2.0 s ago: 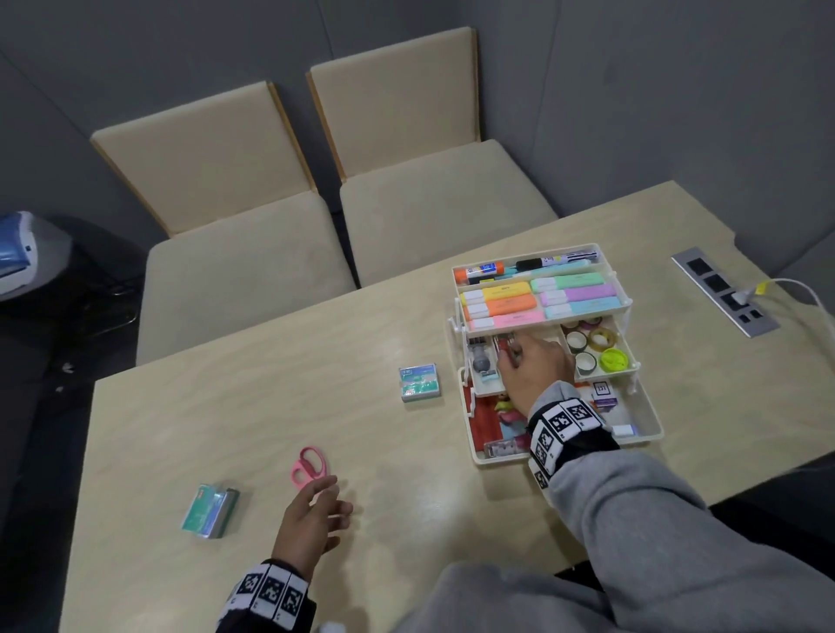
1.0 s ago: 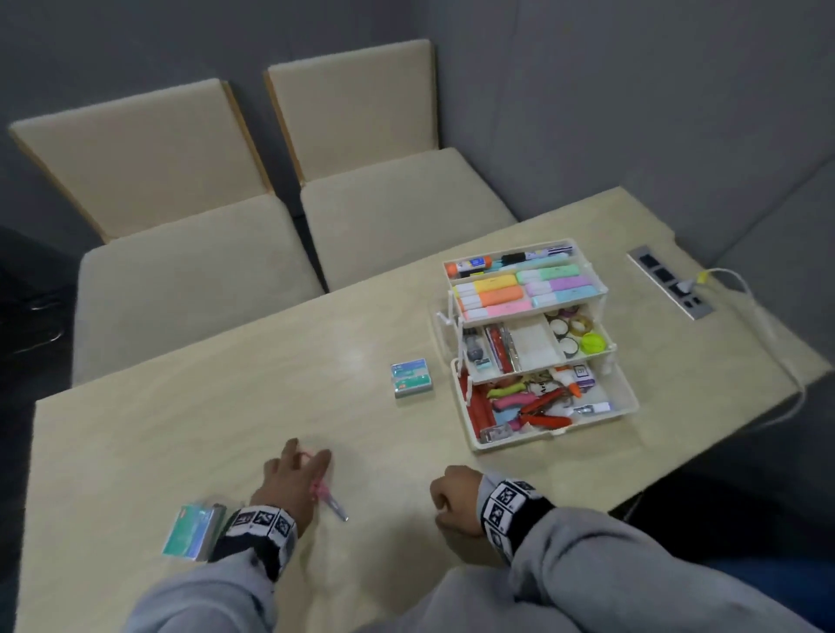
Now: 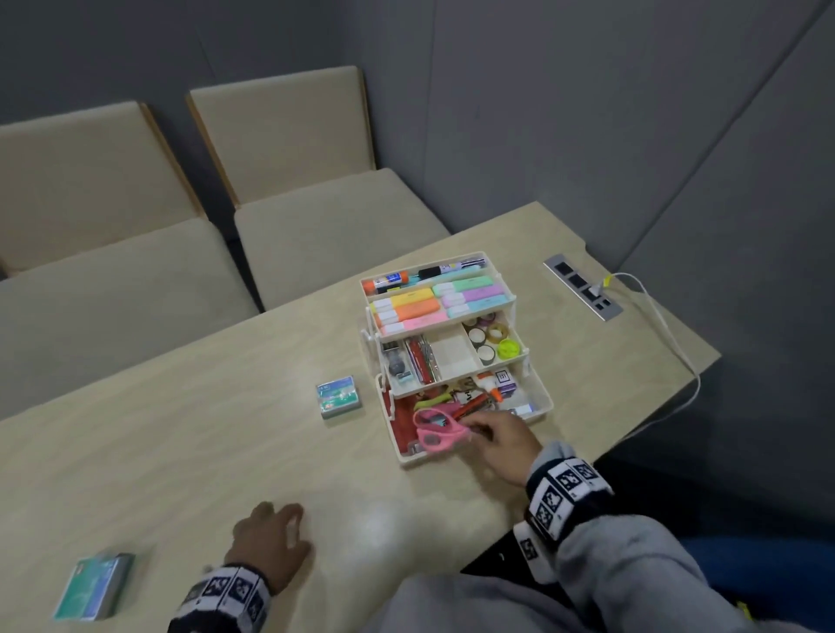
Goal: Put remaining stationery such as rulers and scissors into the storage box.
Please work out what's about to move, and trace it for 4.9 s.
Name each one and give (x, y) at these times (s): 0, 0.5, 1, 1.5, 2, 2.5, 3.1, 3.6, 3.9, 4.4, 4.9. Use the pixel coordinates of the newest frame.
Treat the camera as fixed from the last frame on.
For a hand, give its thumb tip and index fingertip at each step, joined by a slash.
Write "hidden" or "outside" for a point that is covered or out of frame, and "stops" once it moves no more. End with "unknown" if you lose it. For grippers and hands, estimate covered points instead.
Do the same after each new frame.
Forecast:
pink-handled scissors: (446, 429) (435, 410) (422, 409) (434, 407) stops
small teal and blue staple box: (338, 397) (338, 397) (338, 397) (338, 397) (343, 412) (360, 494) (463, 345) (448, 342) (441, 340) (448, 335) (448, 335)
green and blue staple box: (94, 587) (94, 587) (94, 587) (94, 587) (94, 587) (94, 587) (94, 587) (94, 587) (94, 587) (94, 587) (134, 562)
left hand: (310, 539)/(303, 511) (317, 569)/(295, 530) (318, 568)/(303, 537) (232, 601)/(222, 560) (220, 625)/(211, 548) (223, 627)/(214, 549) (274, 610)/(233, 553) (297, 608)/(252, 566) (292, 612)/(258, 570) (187, 608)/(175, 588) (138, 599)/(123, 553)
right hand: (461, 439)/(453, 430) (462, 402)/(447, 398) (432, 408)/(430, 412) (311, 461)/(318, 446) (322, 448)/(326, 436) (358, 529)/(351, 466) (453, 364)/(473, 348) (453, 361)/(459, 344) (455, 352)/(458, 353) (445, 367)/(445, 362) (351, 476)/(353, 464)

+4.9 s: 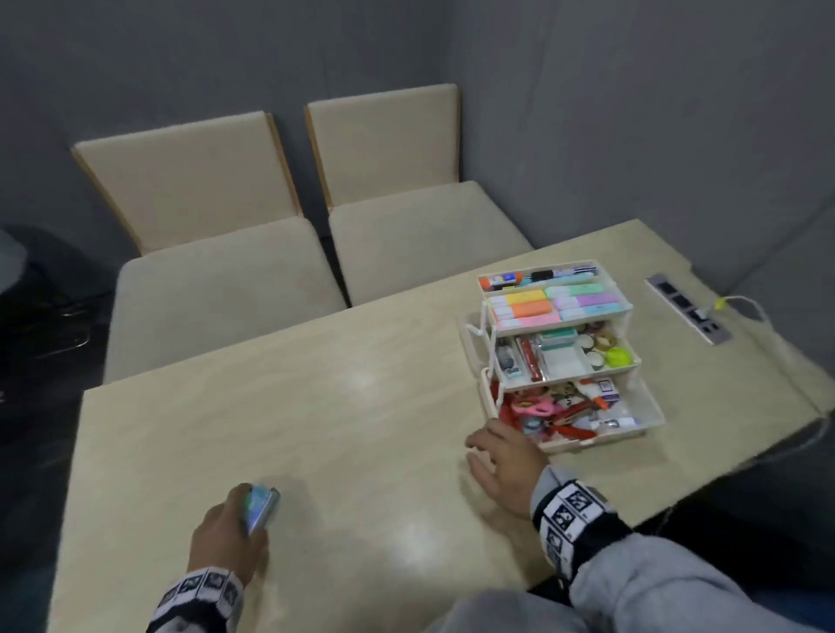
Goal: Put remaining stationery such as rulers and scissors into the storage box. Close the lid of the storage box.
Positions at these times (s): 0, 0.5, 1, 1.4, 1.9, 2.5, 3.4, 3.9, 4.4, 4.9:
green and blue staple box: (260, 506) (484, 411) (571, 350) (562, 353) (571, 355) (571, 355) (571, 355) hidden hidden hidden
white tiered storage box with clear lid: (560, 356) (560, 356) (560, 356) (560, 356) (560, 356) (561, 356) (567, 379) (575, 399) (585, 396) (586, 407)
left hand: (265, 538)/(252, 495) (481, 451)/(454, 380) (425, 546)/(400, 478) (440, 524)/(403, 485) (493, 347)/(480, 337) (551, 390)/(515, 317) (566, 492)/(535, 403) (558, 489)/(548, 438) (547, 456)/(543, 444) (559, 475)/(548, 440)
right hand: (470, 454)/(467, 445) (470, 437)/(479, 403) (555, 361)/(583, 354) (553, 369)/(567, 359) (636, 299)/(645, 289) (620, 377)/(614, 309) (656, 455)/(645, 378) (663, 447)/(654, 404) (682, 429)/(676, 387) (704, 417)/(697, 412)

